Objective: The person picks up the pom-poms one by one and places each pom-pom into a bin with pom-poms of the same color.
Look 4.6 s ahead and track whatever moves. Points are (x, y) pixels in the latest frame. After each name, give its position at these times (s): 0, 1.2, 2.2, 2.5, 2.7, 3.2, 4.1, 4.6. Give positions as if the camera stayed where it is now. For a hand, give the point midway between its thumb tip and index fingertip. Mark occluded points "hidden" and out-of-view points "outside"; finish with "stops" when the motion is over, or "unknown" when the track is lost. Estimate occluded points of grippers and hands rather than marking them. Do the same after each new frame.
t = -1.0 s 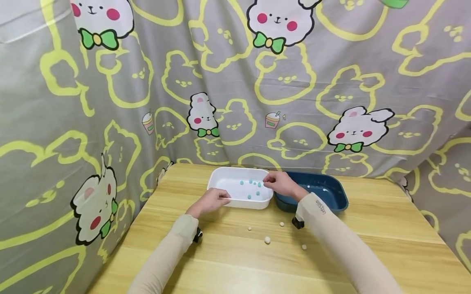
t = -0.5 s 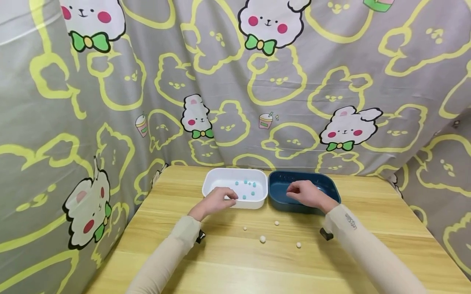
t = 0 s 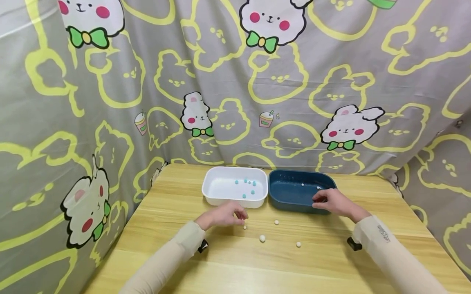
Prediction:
small white pom-pom: (245, 227) (245, 226) (258, 213) (259, 205) (262, 197) (272, 185) (274, 180) (274, 178)
left hand: (246, 224) (247, 231) (259, 216) (261, 208) (265, 201) (275, 189) (278, 182) (278, 182)

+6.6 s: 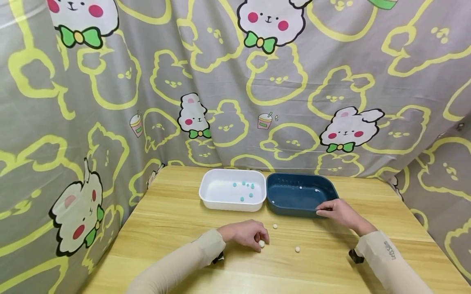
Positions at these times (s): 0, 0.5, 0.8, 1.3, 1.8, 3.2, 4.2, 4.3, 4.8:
large white pom-pom: (261, 243) (261, 243) (262, 241) (264, 230) (267, 214) (276, 186) (273, 181) stops
left hand: (265, 250) (263, 249) (264, 247) (267, 234) (270, 219) (279, 189) (276, 184) stops

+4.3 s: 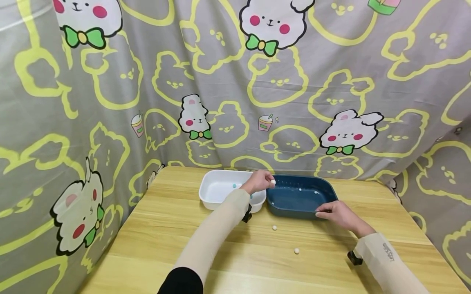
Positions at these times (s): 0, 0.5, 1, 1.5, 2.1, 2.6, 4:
large white pom-pom: (273, 182) (274, 181) (275, 180) (291, 197) stops
left hand: (276, 185) (276, 184) (276, 184) (274, 182) (276, 200) (278, 217) (276, 233)

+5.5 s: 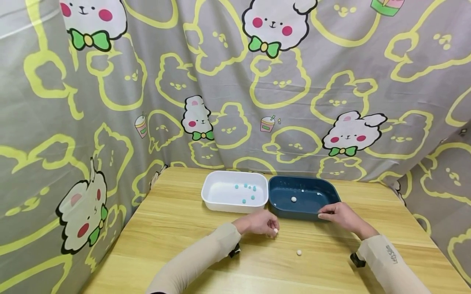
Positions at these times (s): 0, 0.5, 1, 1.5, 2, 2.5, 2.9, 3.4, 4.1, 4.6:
medium white pom-pom: (275, 230) (278, 224) (278, 216) (280, 207) (281, 199) (284, 194) (285, 189) (282, 186) (278, 184) (277, 183)
left hand: (277, 236) (280, 229) (281, 220) (282, 211) (284, 203) (287, 197) (287, 192) (284, 189) (280, 187) (280, 186)

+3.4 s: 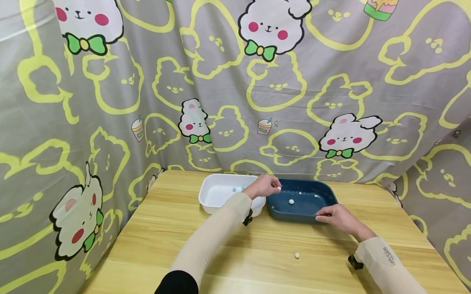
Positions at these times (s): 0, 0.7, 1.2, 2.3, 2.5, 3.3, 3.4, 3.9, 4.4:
medium white pom-pom: (279, 189) (275, 186) (274, 186) hidden hidden (276, 212) stops
left hand: (282, 191) (277, 189) (277, 188) (286, 223) (288, 234) (294, 259) (295, 260) (297, 263) (298, 268)

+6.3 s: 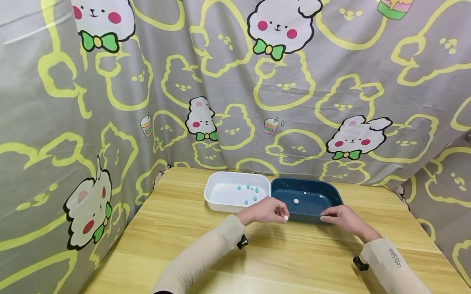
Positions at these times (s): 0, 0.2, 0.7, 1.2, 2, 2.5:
medium white pom-pom: (286, 218) (285, 211) (282, 193) (280, 186) stops
left hand: (289, 222) (288, 216) (285, 197) (283, 189) stops

